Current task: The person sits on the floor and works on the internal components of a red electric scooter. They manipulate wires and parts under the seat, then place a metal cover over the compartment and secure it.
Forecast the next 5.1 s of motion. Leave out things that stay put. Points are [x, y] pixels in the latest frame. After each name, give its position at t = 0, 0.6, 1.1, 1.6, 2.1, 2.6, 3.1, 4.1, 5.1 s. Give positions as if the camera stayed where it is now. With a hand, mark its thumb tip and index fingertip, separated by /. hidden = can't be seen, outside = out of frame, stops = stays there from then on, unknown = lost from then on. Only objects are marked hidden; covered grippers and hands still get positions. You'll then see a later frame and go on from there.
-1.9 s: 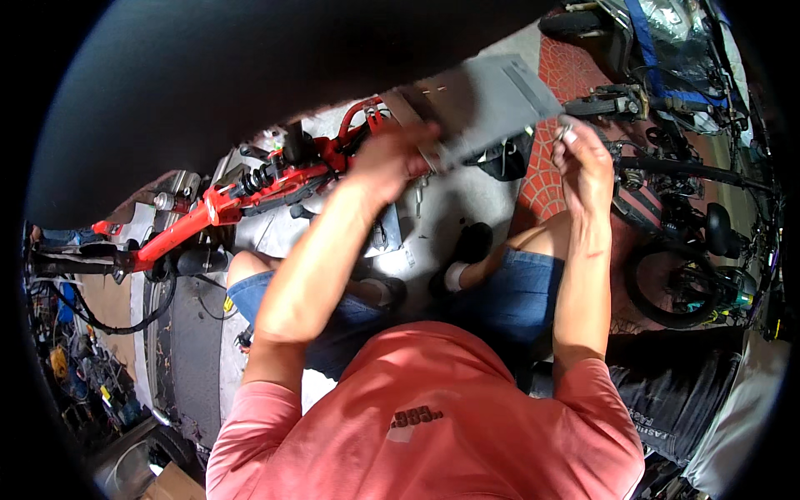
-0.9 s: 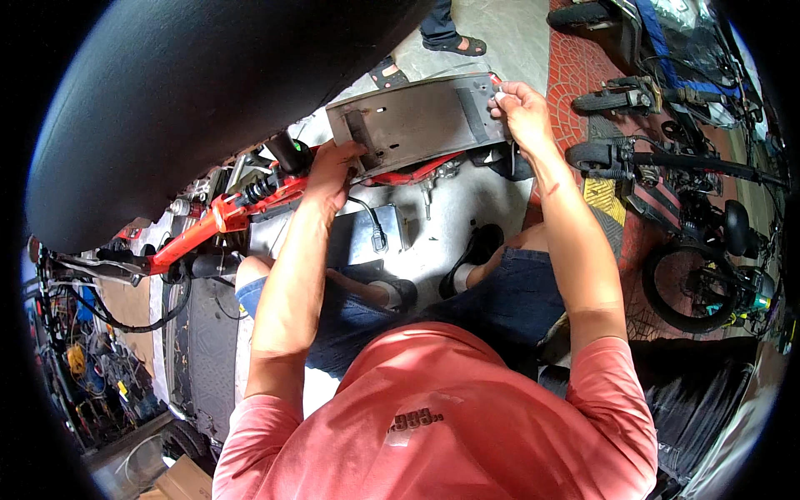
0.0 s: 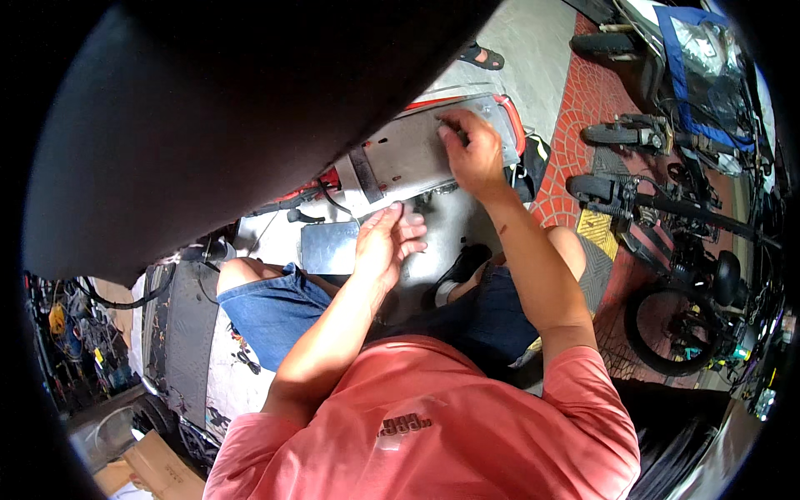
gray metal cover plate: [428, 149] [421, 153] [423, 142] [424, 140] [433, 146] [433, 149] [447, 156] [435, 159] [433, 178]
small metal bolt: [444, 130] [445, 132] [446, 134] [411, 135] [401, 128] [396, 116] [549, 108] hidden hidden
left hand: [396, 204]/[404, 213] [385, 181]/[391, 176] [395, 177]/[397, 170] [404, 169]/[408, 163] [402, 165]/[404, 155] [402, 171]/[405, 163] [403, 162]/[402, 152] [389, 168]/[389, 156] [390, 167]/[395, 150]
right hand: [447, 130]/[447, 120] [428, 130]/[425, 121] [450, 136]/[442, 132] [419, 138]/[412, 134] [409, 136]/[401, 129] [399, 125]/[396, 118] [546, 104]/[546, 99] [507, 128]/[490, 124] [510, 127]/[493, 120]

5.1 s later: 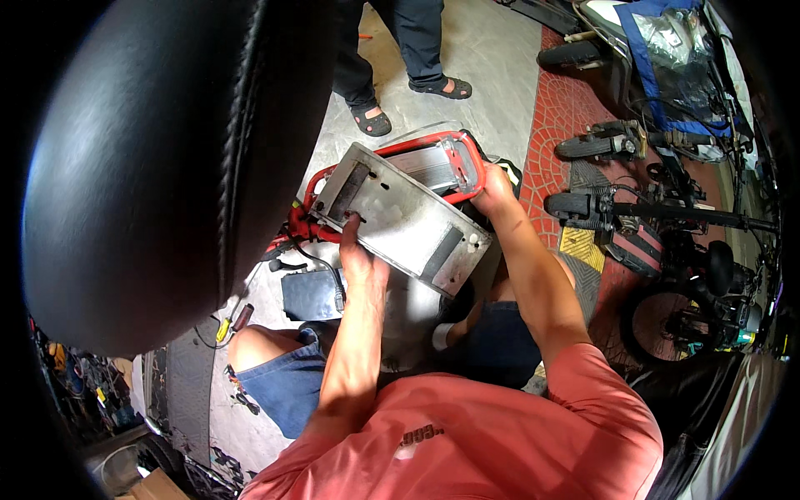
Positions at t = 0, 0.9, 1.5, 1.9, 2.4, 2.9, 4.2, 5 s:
gray metal cover plate: [400, 219] [461, 146] [459, 136] [432, 139] [423, 142] [415, 154] [400, 180] [429, 203]
left hand: [356, 214]/[361, 195] [342, 218]/[358, 201] [353, 204]/[360, 196] [354, 203]/[360, 192] [360, 193]/[365, 188] [363, 197]/[364, 195] [377, 222]/[375, 204] [374, 211]/[369, 200]
right hand: [475, 156]/[458, 151] [530, 144]/[520, 141] [519, 141]/[507, 136] [505, 141]/[494, 140] [502, 145]/[494, 145] [494, 146]/[482, 146] [453, 136]/[488, 155] [476, 136]/[490, 133]

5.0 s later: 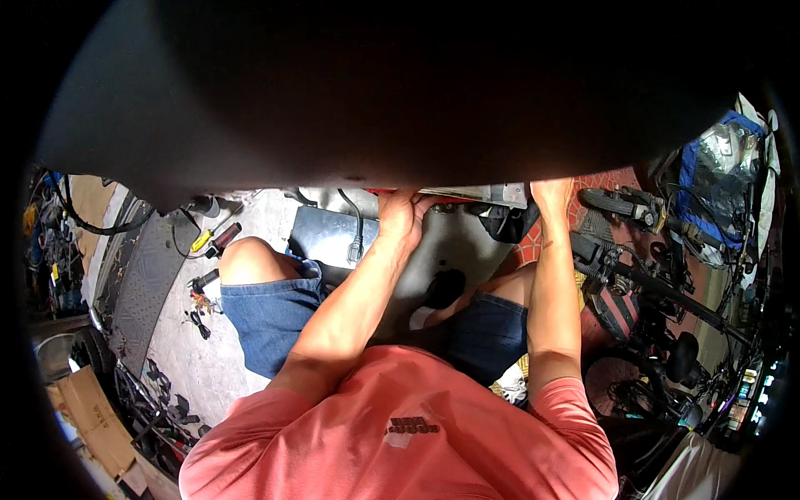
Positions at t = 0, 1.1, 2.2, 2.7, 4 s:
gray metal cover plate: [465, 192] [450, 156] [448, 174] [462, 167] [467, 166]
left hand: [419, 179]/[416, 167] [427, 179]/[420, 169] [432, 186]/[434, 172] [419, 182]/[413, 163] [409, 178]/[414, 170]
right hand: [534, 151]/[545, 154] [456, 137]/[461, 132] [425, 170]/[429, 157] [419, 171]/[426, 164] [416, 179]/[426, 170]

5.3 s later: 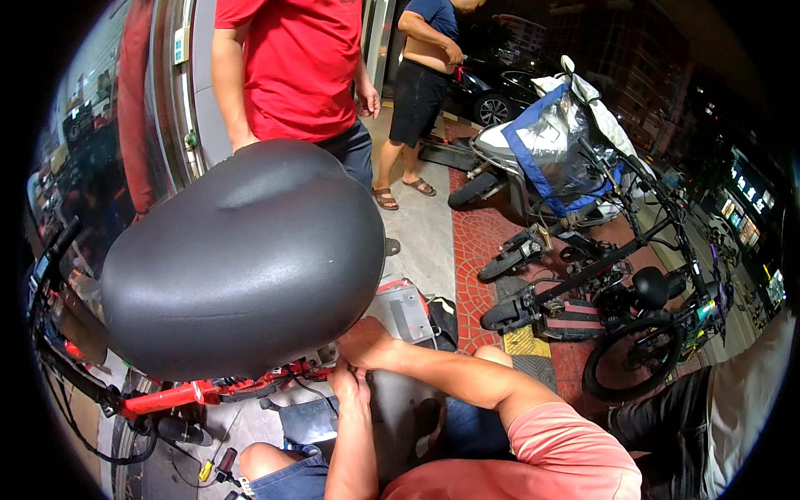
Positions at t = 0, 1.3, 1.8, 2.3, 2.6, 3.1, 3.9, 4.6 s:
gray metal cover plate: [381, 319] [359, 324] [354, 323] [390, 328] [383, 325] [375, 330] [366, 332] [365, 330]
left hand: [339, 354]/[343, 346] [353, 345]/[345, 339] [354, 344]/[343, 338] [345, 350]/[341, 345] [344, 352]/[345, 345] [341, 351]/[344, 345] [348, 348]/[345, 341] [344, 344]/[345, 339]

